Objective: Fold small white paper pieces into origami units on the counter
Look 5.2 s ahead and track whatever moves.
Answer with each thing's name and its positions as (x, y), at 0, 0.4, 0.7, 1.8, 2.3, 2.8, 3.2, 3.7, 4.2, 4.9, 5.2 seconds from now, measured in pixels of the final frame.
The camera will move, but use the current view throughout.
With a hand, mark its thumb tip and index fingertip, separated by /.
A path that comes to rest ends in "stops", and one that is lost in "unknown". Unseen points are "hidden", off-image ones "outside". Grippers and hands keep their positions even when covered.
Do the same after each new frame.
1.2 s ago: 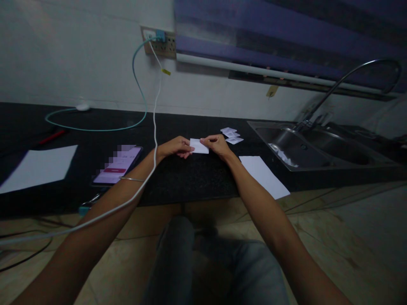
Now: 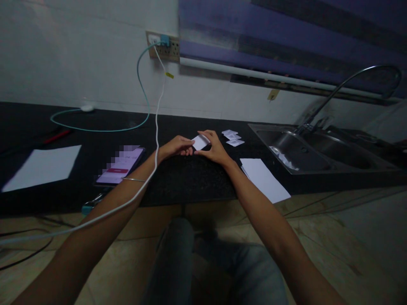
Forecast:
left hand: (197, 143)/(194, 153) (195, 144)/(195, 148) (195, 146)/(196, 149) (201, 145)/(198, 155) (202, 147)/(197, 155) (203, 146)/(197, 154) (201, 145)/(196, 153) (202, 144)/(196, 154) (200, 143)/(196, 152) (199, 140)/(193, 151) (197, 139)/(195, 144)
right hand: (196, 153)/(197, 132) (195, 153)/(195, 140) (196, 153)/(195, 142) (202, 138)/(204, 140) (203, 138)/(204, 139) (203, 139)/(208, 136) (201, 140)/(205, 135) (200, 141)/(204, 138) (200, 140)/(201, 140) (201, 141)/(200, 142) (203, 138)/(202, 140)

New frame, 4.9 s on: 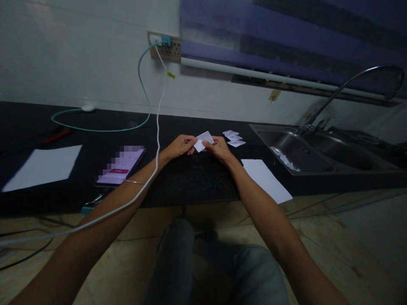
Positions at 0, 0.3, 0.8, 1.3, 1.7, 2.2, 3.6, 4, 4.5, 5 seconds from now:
small folded white paper: (203, 141) (205, 139) (201, 138) (202, 145) (202, 145) (202, 146) (196, 149) stops
left hand: (200, 140)/(194, 151) (197, 139)/(196, 144) (195, 131)/(199, 145) (202, 142)/(198, 152) (198, 141)/(197, 148) (196, 140)/(196, 146) (195, 141)/(193, 145) (193, 142)/(192, 145) (197, 140)/(194, 146) (195, 139)/(195, 144)
right hand: (202, 142)/(201, 143) (204, 139)/(203, 140) (204, 141)/(199, 141) (208, 136)/(203, 136) (204, 139)/(205, 138) (204, 139)/(204, 138) (199, 147)/(195, 145) (197, 150)/(192, 148) (198, 151)/(192, 148) (197, 142)/(196, 143)

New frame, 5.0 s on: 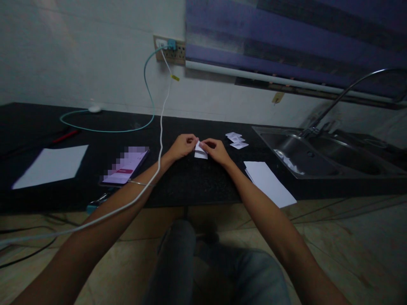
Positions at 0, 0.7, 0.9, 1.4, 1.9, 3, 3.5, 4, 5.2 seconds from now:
small folded white paper: (200, 150) (202, 151) (203, 149) (203, 152) (202, 147) (201, 143) (202, 140) (202, 144) (197, 138)
left hand: (198, 140)/(198, 145) (204, 144)/(200, 153) (205, 147)/(200, 156) (205, 151)/(198, 158) (205, 146)/(198, 156) (204, 145)/(196, 155) (205, 147)/(197, 156) (199, 135)/(198, 141) (197, 141)/(194, 149)
right hand: (200, 144)/(199, 145) (201, 146)/(201, 146) (203, 144)/(204, 145) (202, 143)/(203, 144) (202, 144)/(202, 148) (201, 144)/(201, 141) (201, 145)/(201, 142) (202, 143)/(201, 142) (199, 144)/(195, 137)

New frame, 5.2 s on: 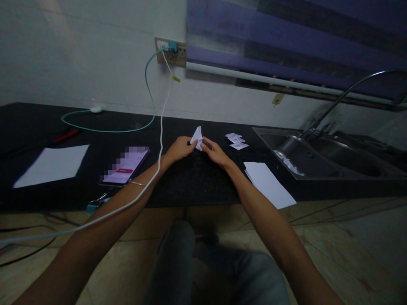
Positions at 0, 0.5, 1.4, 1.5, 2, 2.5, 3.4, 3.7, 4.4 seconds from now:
left hand: (197, 141)/(194, 149) (198, 143)/(192, 152) (200, 141)/(194, 151) (200, 141)/(194, 151) (202, 143)/(197, 148) (198, 138)/(196, 148) (199, 142)/(194, 150) (198, 136)/(194, 150) (193, 130)/(192, 138)
right hand: (199, 144)/(195, 137) (194, 148)/(195, 136) (200, 147)/(194, 142) (200, 148)/(193, 141) (198, 149)/(193, 140) (198, 149)/(193, 137) (197, 142)/(199, 145) stops

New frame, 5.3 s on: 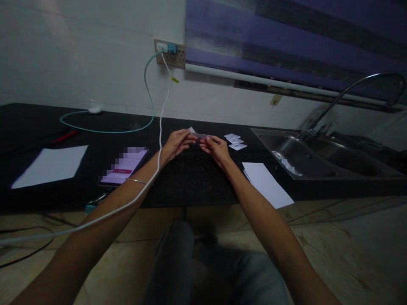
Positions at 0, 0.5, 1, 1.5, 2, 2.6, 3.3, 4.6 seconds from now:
left hand: (193, 130)/(194, 134) (197, 134)/(198, 137) (197, 134)/(197, 137) (193, 135)/(194, 134) (193, 135)/(193, 135) (195, 134)/(194, 138) (197, 136)/(198, 136) (199, 131)/(204, 147)

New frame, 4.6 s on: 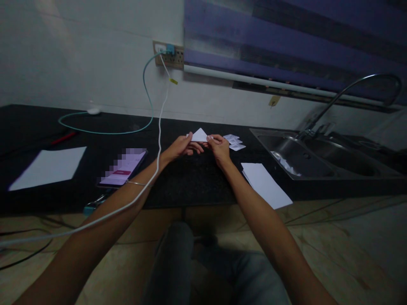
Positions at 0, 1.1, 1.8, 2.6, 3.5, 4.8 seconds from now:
left hand: (197, 132)/(203, 148) (195, 129)/(196, 149) (195, 136)/(196, 142) (194, 144)/(195, 144) (198, 145)/(196, 148) (198, 140)/(196, 146)
right hand: (206, 136)/(208, 137) (202, 140)/(203, 140) (202, 140)/(201, 140) (201, 149)/(199, 146) (202, 146)/(208, 144) (201, 143)/(201, 143)

